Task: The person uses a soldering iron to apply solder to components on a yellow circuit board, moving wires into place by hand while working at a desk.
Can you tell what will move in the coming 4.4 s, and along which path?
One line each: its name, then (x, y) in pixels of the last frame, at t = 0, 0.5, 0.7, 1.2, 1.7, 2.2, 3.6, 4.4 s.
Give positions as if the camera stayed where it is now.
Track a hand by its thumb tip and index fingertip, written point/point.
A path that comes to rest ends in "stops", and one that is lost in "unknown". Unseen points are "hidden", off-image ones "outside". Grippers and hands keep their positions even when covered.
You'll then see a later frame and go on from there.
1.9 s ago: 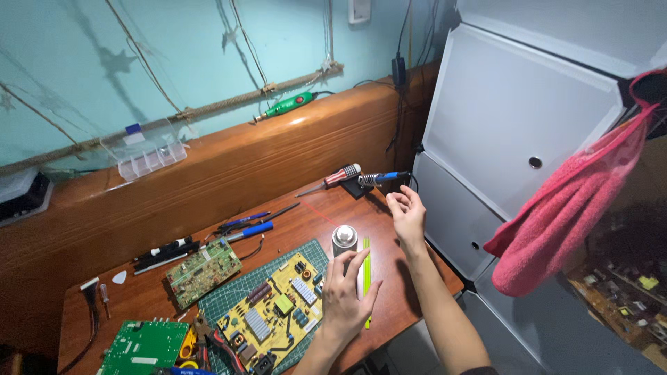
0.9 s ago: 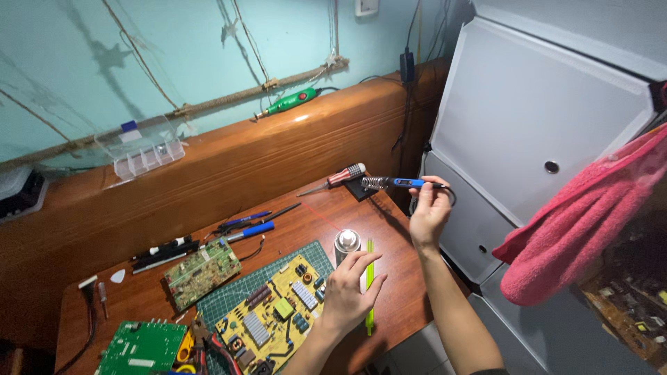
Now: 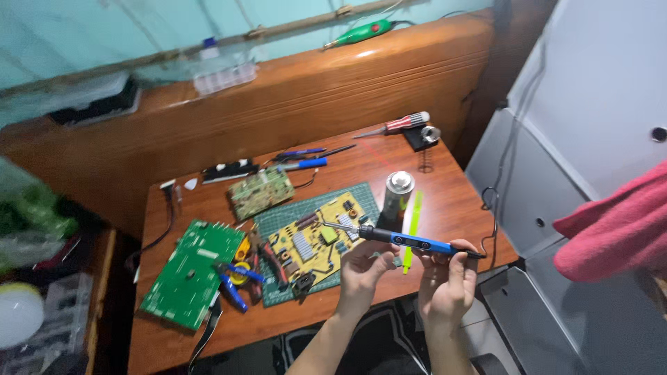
blue soldering iron: (401, 240) (353, 265) (354, 268) (393, 249) (390, 248) (381, 250) (363, 256) (364, 257)
yellow circuit board: (318, 242) (318, 242) (318, 242) (318, 242) (320, 234) (324, 227) stops
blue-handled flush cutters: (236, 280) (236, 280) (236, 280) (236, 280) (236, 280) (232, 272) (192, 267) (192, 271)
left hand: (392, 254)/(395, 249) (342, 272)/(345, 259) (347, 279)/(348, 266) (306, 294)/(288, 282) (307, 276)/(309, 274) (268, 268)/(249, 260) (215, 281)/(213, 278) (283, 275)/(256, 265)
right hand: (462, 253)/(454, 246) (383, 268)/(381, 259) (387, 272)/(385, 261) (423, 250)/(416, 250) (415, 247)/(403, 242) (405, 247)/(397, 244) (388, 249)/(378, 247) (387, 250)/(378, 248)

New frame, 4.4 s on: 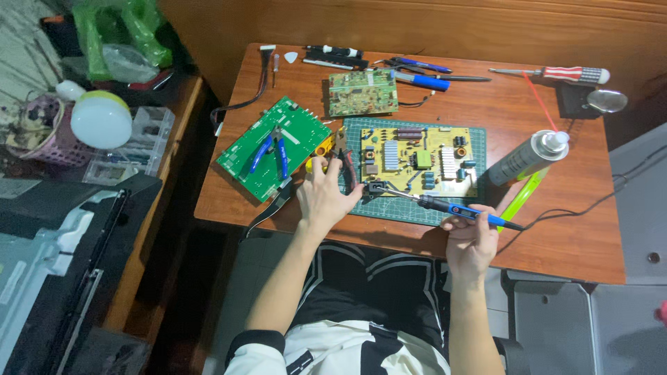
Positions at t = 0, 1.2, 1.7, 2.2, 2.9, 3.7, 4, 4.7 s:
blue soldering iron: (455, 209) (502, 218) (580, 248) (620, 256) (617, 245) (565, 234) (514, 219) (479, 210)
red and black pliers: (343, 161) (367, 171) (489, 222) (582, 230) (566, 217) (559, 218) stops
left hand: (362, 190)/(339, 168) (351, 170)/(335, 191) (476, 220)/(444, 227) (564, 221)/(532, 219) (565, 236)/(576, 223) (547, 267)/(556, 245) (400, 243)/(411, 242) (312, 168)/(316, 156)
right hand: (486, 214)/(474, 206) (537, 225)/(522, 217) (621, 263)/(602, 249) (663, 279)/(646, 263) (657, 267)/(637, 249) (590, 249)/(573, 229) (526, 228)/(523, 218) (486, 213)/(488, 203)

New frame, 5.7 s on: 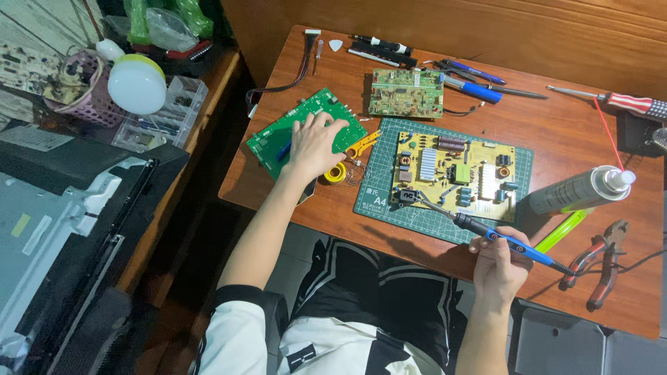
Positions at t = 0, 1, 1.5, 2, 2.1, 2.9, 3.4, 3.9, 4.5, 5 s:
blue soldering iron: (492, 235) (448, 219) (442, 217) (445, 219) (446, 219) (501, 238) (544, 249) (537, 251) (528, 253) (519, 255)
large green circuit board: (303, 138) (298, 134) (288, 126) stops
flat yellow wire stripper: (364, 144) (364, 144) (364, 144) (368, 139) (369, 140) (405, 184) (426, 209) (422, 212) (429, 212) (429, 210)
yellow solder spool: (333, 173) (333, 173) (333, 173) (339, 175) (341, 175) (353, 180) (372, 193) stops
left hand: (342, 156)/(346, 125) (336, 140)/(333, 131) (326, 131)/(328, 126) (367, 148)/(360, 140) (370, 153)/(361, 142) (410, 185)/(412, 182) (426, 212)/(426, 206) (428, 216)/(428, 210) stops
right hand: (499, 240)/(499, 229) (455, 223)/(452, 213) (449, 222)/(447, 213) (452, 224)/(451, 213) (452, 225)/(452, 214) (520, 248)/(511, 238) (565, 265)/(549, 242) (545, 251)/(539, 243) (534, 252)/(526, 246) (525, 253)/(518, 247)

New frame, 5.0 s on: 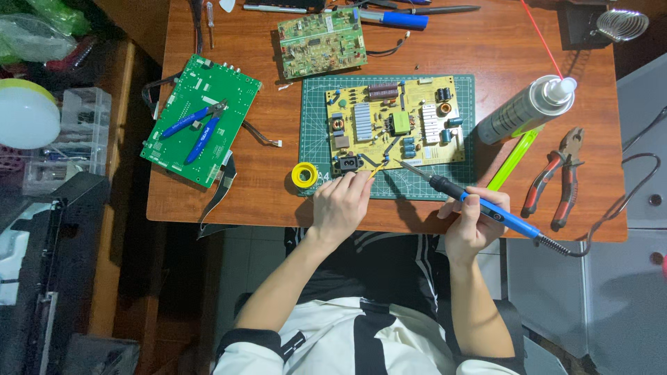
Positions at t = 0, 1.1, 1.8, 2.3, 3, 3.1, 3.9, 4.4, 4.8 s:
right hand: (473, 196)/(468, 189) (459, 195)/(456, 190) (457, 197)/(454, 191) (458, 196)/(455, 191) (457, 196)/(454, 192) (457, 196)/(454, 191) (459, 192)/(457, 189) (463, 183)/(459, 182) (468, 180)/(463, 181)

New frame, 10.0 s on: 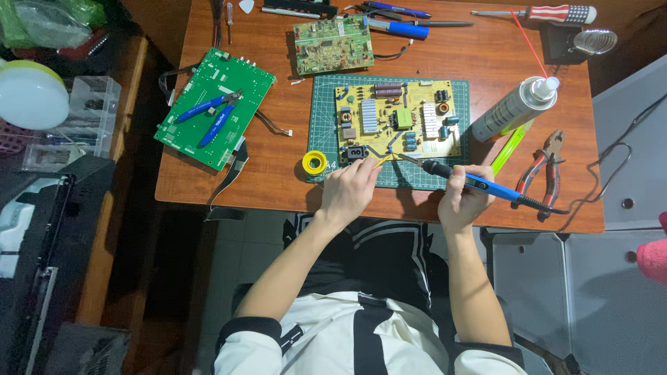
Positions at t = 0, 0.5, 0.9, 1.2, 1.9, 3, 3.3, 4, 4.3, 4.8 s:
blue soldering iron: (461, 177) (462, 179) (460, 179) (458, 180) (455, 185) (451, 197) (448, 196) (456, 194) (446, 201) (440, 204)
right hand: (461, 166)/(458, 174) (464, 170)/(462, 175) (463, 170)/(461, 173) (460, 169)/(460, 174) (450, 179)/(453, 180) (443, 191)/(448, 187) (439, 193)/(444, 187) (446, 189)/(456, 185) (435, 200)/(444, 197) (431, 202)/(438, 201)

